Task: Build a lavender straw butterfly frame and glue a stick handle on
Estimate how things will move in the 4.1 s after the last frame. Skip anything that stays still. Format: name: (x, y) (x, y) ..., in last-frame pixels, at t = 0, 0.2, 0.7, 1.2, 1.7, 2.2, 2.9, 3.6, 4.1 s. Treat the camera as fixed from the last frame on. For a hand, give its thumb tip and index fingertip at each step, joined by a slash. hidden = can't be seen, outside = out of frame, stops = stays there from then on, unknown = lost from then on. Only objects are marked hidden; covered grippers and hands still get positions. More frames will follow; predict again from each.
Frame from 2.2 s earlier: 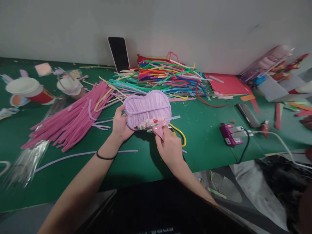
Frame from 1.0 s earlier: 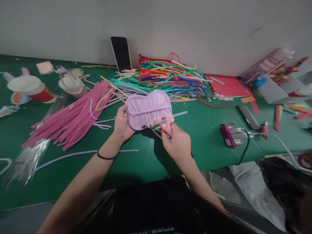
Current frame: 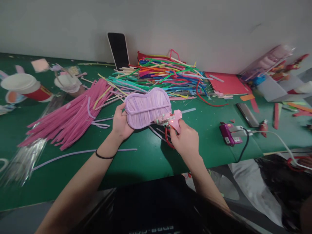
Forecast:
pink hot glue gun: (173, 120) (175, 120) (176, 119) (173, 119) (174, 120) (179, 120) (182, 121) (183, 122) (183, 123)
right hand: (173, 128)/(175, 126) (174, 128)/(176, 128) (177, 128)/(178, 127) (173, 127)/(175, 127) (174, 127)/(176, 128) (175, 127)/(180, 129) (179, 128)/(182, 129) (182, 130)/(184, 131) (184, 132)/(185, 132)

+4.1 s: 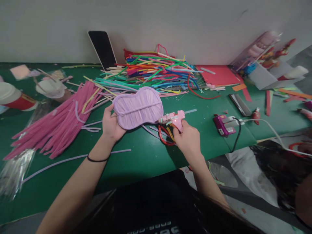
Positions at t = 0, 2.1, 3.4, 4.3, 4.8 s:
lavender pipe-cleaner butterfly frame: (138, 108) (134, 131) stops
pink hot glue gun: (175, 119) (171, 112) (152, 107) (159, 110) (163, 111)
left hand: (115, 104)/(126, 102) (115, 209)/(116, 212) (138, 114)/(136, 109) stops
right hand: (177, 128)/(178, 128) (164, 119)/(167, 122) (151, 114)/(153, 114) (158, 116)/(160, 115) (161, 118)/(163, 117)

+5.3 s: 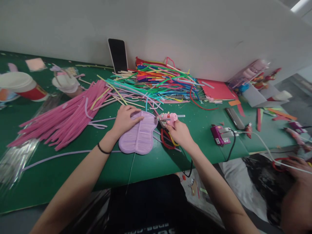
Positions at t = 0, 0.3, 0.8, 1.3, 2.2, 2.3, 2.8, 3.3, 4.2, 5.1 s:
lavender pipe-cleaner butterfly frame: (138, 133) (138, 134) (138, 134) (138, 134) (135, 140) (134, 141) (138, 128) (137, 116) (101, 92) (134, 125)
pink hot glue gun: (170, 118) (172, 120) (172, 117) (168, 116) (184, 122) (184, 122) (186, 124) stops
lavender pipe cleaner: (162, 142) (162, 142) (162, 142) (162, 142) (162, 142) (162, 142) hidden hidden (146, 130) (167, 116)
left hand: (144, 118)/(141, 112) (143, 118)/(141, 112) (143, 117)/(141, 112) (143, 118)/(141, 112) (139, 120)/(132, 117) (137, 120)/(134, 117) (131, 110)/(127, 108) (114, 91)/(123, 101) (95, 100)/(96, 97) (129, 113)/(130, 109)
right hand: (167, 125)/(169, 125) (169, 126)/(171, 126) (168, 123)/(170, 122) (165, 122)/(167, 122) (185, 127)/(188, 123) (186, 128)/(189, 122) (167, 135)/(160, 131) (154, 140)/(151, 142) (149, 133)/(147, 132) (171, 121)/(167, 120)

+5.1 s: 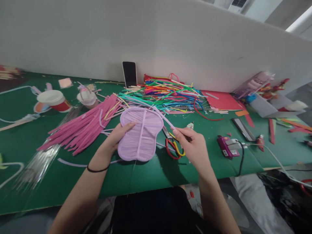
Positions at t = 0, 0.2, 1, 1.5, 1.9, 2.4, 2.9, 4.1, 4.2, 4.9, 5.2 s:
lavender pipe-cleaner butterfly frame: (141, 134) (141, 139) (137, 134) (135, 132) (137, 137) (136, 145) (136, 147) (137, 149) (138, 148) (141, 143) (143, 144)
long lavender pipe cleaner: (111, 162) (111, 162) (113, 158) (159, 149) (175, 127) (161, 121) (154, 128) (147, 128) (147, 130) (145, 128) (149, 127)
lavender pipe cleaner: (172, 127) (168, 128) (160, 122) stops
right hand: (175, 131)/(171, 130) (170, 133)/(168, 129) (136, 155)/(137, 155) (161, 151)/(161, 144) (179, 131)/(176, 130) (171, 122)/(172, 125) (161, 128)/(163, 134) (157, 132)/(156, 135) (156, 135)/(155, 137) (155, 133)/(153, 134) (158, 131)/(155, 132)

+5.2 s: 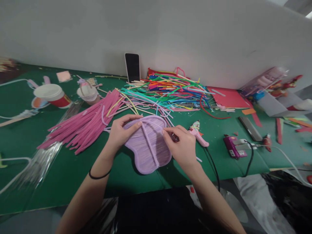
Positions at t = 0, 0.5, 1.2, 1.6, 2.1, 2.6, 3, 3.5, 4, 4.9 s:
lavender pipe-cleaner butterfly frame: (149, 144) (148, 143) (147, 146) (148, 143) (150, 141) (151, 146) (149, 146) (146, 142) (141, 141) (140, 142)
long lavender pipe cleaner: (162, 130) (159, 133) (160, 125) (169, 127) (163, 128) (163, 131) (162, 131) (159, 130) (156, 131) (147, 135)
left hand: (143, 123)/(142, 118) (143, 123)/(141, 118) (142, 123)/(140, 123) (140, 121)/(139, 121) (141, 120)/(140, 120) (144, 125)/(145, 129) (145, 125)/(142, 130) (142, 122)/(141, 125) (140, 119)/(139, 123) (140, 121)/(139, 124)
right hand: (165, 131)/(162, 131) (161, 136)/(158, 136) (162, 129)/(159, 127) (173, 130)/(171, 129) (166, 131)/(164, 131) (167, 134)/(165, 136) (164, 135)/(163, 137) (163, 135)/(160, 130) (160, 137)/(156, 133) (150, 140)/(147, 138)

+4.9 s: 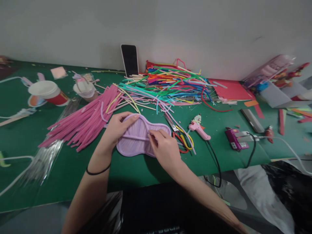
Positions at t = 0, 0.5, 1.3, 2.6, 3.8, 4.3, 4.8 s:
lavender pipe-cleaner butterfly frame: (141, 138) (139, 137) (138, 138) (138, 138) (133, 145) (144, 127) (152, 129)
long lavender pipe cleaner: (148, 130) (149, 133) (148, 132) (153, 125) (154, 125) (152, 114) (157, 112)
left hand: (140, 116)/(139, 119) (136, 114)/(135, 118) (138, 118)/(135, 119) (139, 119)/(134, 120) (136, 128)/(134, 129) (141, 116)/(139, 116) (148, 121)/(145, 119)
right hand: (151, 135)/(147, 133) (153, 139)/(150, 134) (155, 138)/(150, 136) (159, 129)/(158, 129) (160, 127)/(158, 128) (162, 117)/(158, 117) (165, 115)/(162, 114)

